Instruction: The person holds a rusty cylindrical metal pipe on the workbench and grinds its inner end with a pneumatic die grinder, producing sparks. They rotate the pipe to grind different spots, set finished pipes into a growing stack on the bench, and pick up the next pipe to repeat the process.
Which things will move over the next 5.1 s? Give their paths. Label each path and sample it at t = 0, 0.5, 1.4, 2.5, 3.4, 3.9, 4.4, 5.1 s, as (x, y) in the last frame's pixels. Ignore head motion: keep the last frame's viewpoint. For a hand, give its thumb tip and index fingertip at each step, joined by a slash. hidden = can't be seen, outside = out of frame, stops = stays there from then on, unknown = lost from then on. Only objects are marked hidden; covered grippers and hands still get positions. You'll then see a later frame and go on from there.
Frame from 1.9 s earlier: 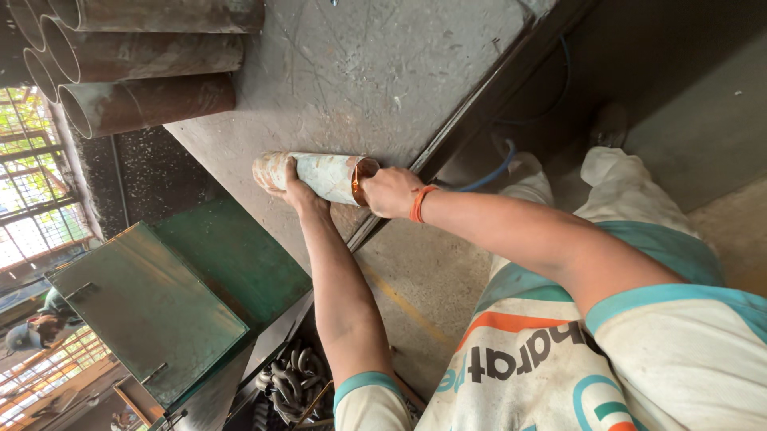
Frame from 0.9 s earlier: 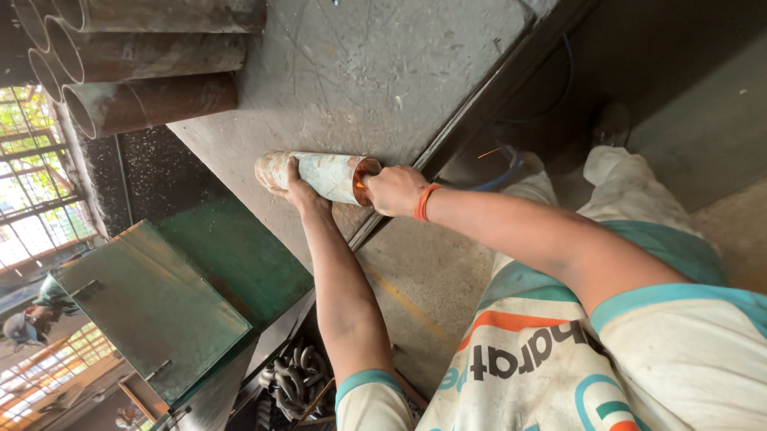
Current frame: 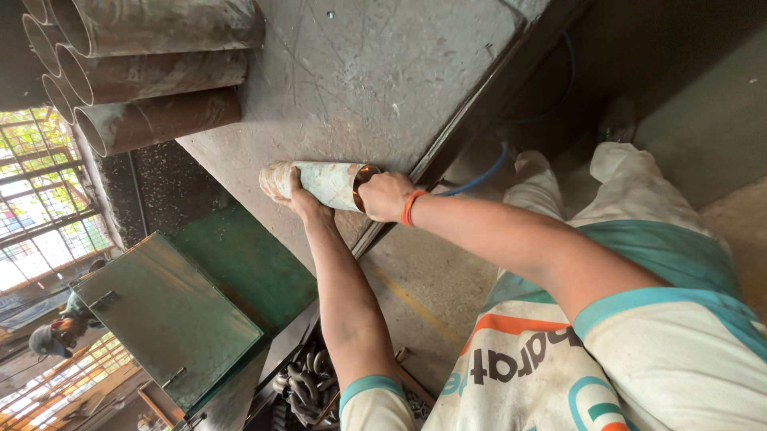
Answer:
pale blue rusty metal pipe: (319, 184) (321, 184) (324, 183) (331, 180) (306, 151) (199, 103) (178, 113) (178, 113)
pneumatic die grinder with pink stone: (363, 187) (367, 189) (370, 189) (380, 185) outside outside (416, 2) (403, 2)
left hand: (294, 170)/(273, 184) (294, 171)/(271, 185) (297, 171)/(274, 187) (306, 168)/(279, 185) (288, 137)/(253, 157) (225, 84)/(179, 135) outside unknown
right hand: (374, 199)/(374, 194) (378, 198)/(379, 198) (380, 198)/(382, 199) (385, 191)/(390, 185) (430, 5)/outside (439, 7)/outside (416, 28)/outside (405, 34)/outside

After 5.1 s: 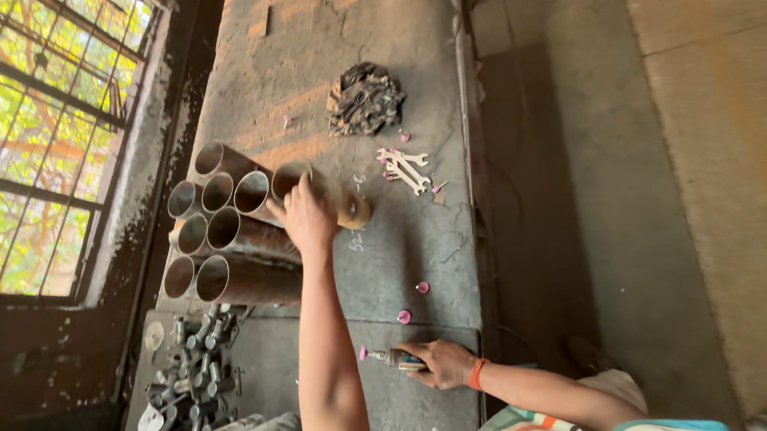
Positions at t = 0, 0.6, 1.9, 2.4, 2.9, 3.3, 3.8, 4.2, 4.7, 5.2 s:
yellow-stained rusty metal pipe: (326, 199) (325, 318) outside outside outside outside outside outside outside outside
pneumatic die grinder with pink stone: (401, 359) (409, 335) (410, 332) (394, 357) (410, 386) (430, 385) (487, 427) outside outside outside
left hand: (326, 194)/(305, 170) (323, 367)/(316, 368) outside outside outside outside outside outside outside outside
right hand: (412, 376)/(396, 347) (423, 353)/(413, 326) (416, 347)/(409, 320) (407, 375)/(400, 347) (420, 401)/(414, 377) (441, 397)/(441, 381) (493, 427)/(495, 427) outside outside outside

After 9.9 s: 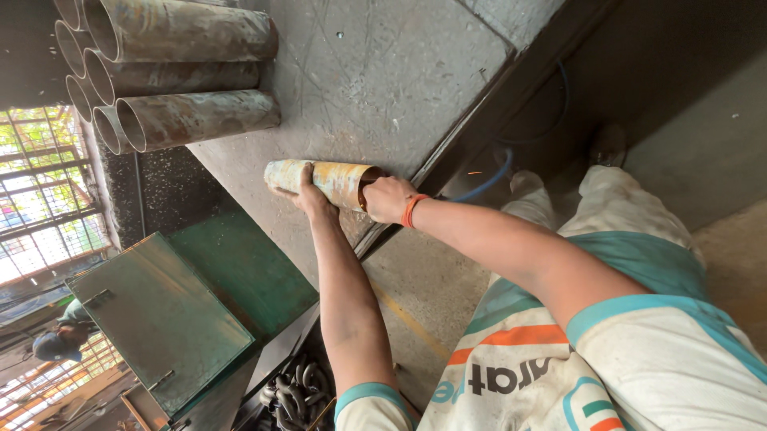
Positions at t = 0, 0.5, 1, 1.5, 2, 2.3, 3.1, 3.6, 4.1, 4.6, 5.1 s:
yellow-stained rusty metal pipe: (325, 183) (325, 183) (326, 184) (325, 182) (325, 182) (325, 182) (326, 182) (326, 180) (329, 179) (332, 175) (335, 155)
pneumatic die grinder with pink stone: (369, 189) (370, 190) (372, 190) (370, 188) (372, 188) (371, 189) (372, 189) (372, 187) (375, 188) (391, 184) (449, 42)
left hand: (309, 166)/(272, 184) (310, 167)/(274, 184) (310, 167)/(272, 183) (310, 167)/(272, 182) (310, 164)/(273, 180) (310, 166)/(274, 182) (309, 166)/(275, 182) (311, 165)/(275, 181) (314, 164)/(275, 177) (320, 159)/(280, 178) (309, 141)/(290, 144)
right hand: (376, 200)/(378, 202) (376, 199)/(379, 201) (379, 200)/(380, 202) (378, 201)/(380, 202) (379, 200)/(380, 199) (379, 199)/(380, 199) (379, 200)/(381, 202) (377, 197)/(381, 197) (381, 197)/(385, 199) (394, 200)/(394, 182) (440, 70)/(456, 46)

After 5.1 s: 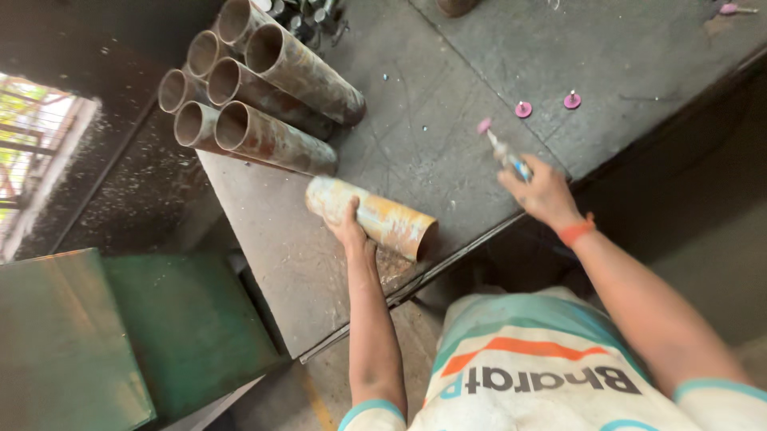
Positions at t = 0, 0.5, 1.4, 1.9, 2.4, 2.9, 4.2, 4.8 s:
yellow-stained rusty metal pipe: (372, 219) (377, 218) (370, 214) (320, 125) (318, 122) (322, 132) stops
gray-brown rusty metal pipe: (455, 6) (455, 6) (455, 6) (455, 6) (455, 6) (455, 6) (409, 153) (376, 231)
pneumatic die grinder with pink stone: (511, 160) (506, 147) (505, 150) (506, 153) (501, 153) (497, 156) (519, 149) (521, 144)
left hand: (353, 200)/(326, 198) (330, 200)/(351, 187) (348, 209)/(331, 201) (345, 124)/(283, 139) (343, 125)/(280, 134) (389, 89)/(363, 71) (401, 214)/(396, 212) (336, 267)/(319, 253)
right hand: (501, 177)/(512, 165) (496, 163)/(513, 138) (497, 167)/(514, 140) (496, 168)/(513, 141) (493, 168)/(509, 141) (488, 171)/(505, 143) (510, 165)/(529, 137) (514, 161)/(527, 135)

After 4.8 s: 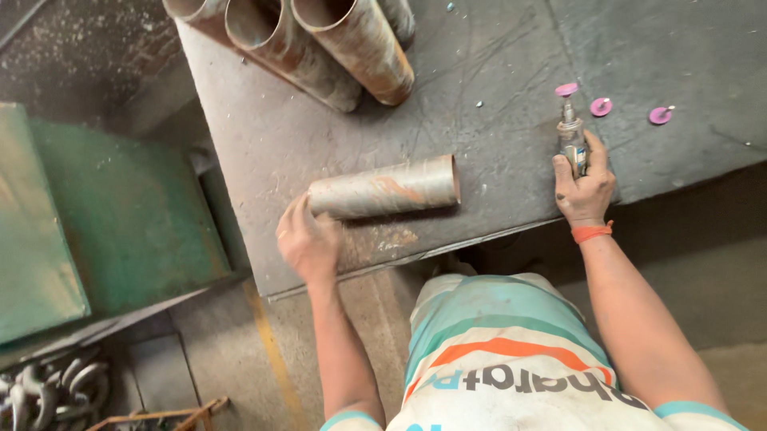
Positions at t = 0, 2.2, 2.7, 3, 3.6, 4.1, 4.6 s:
gray-brown rusty metal pipe: (383, 188) hidden hidden (377, 185) (344, 195) (319, 201) (313, 202)
pneumatic die grinder with pink stone: (573, 141) hidden hidden hidden (509, 251) (488, 285) (404, 246)

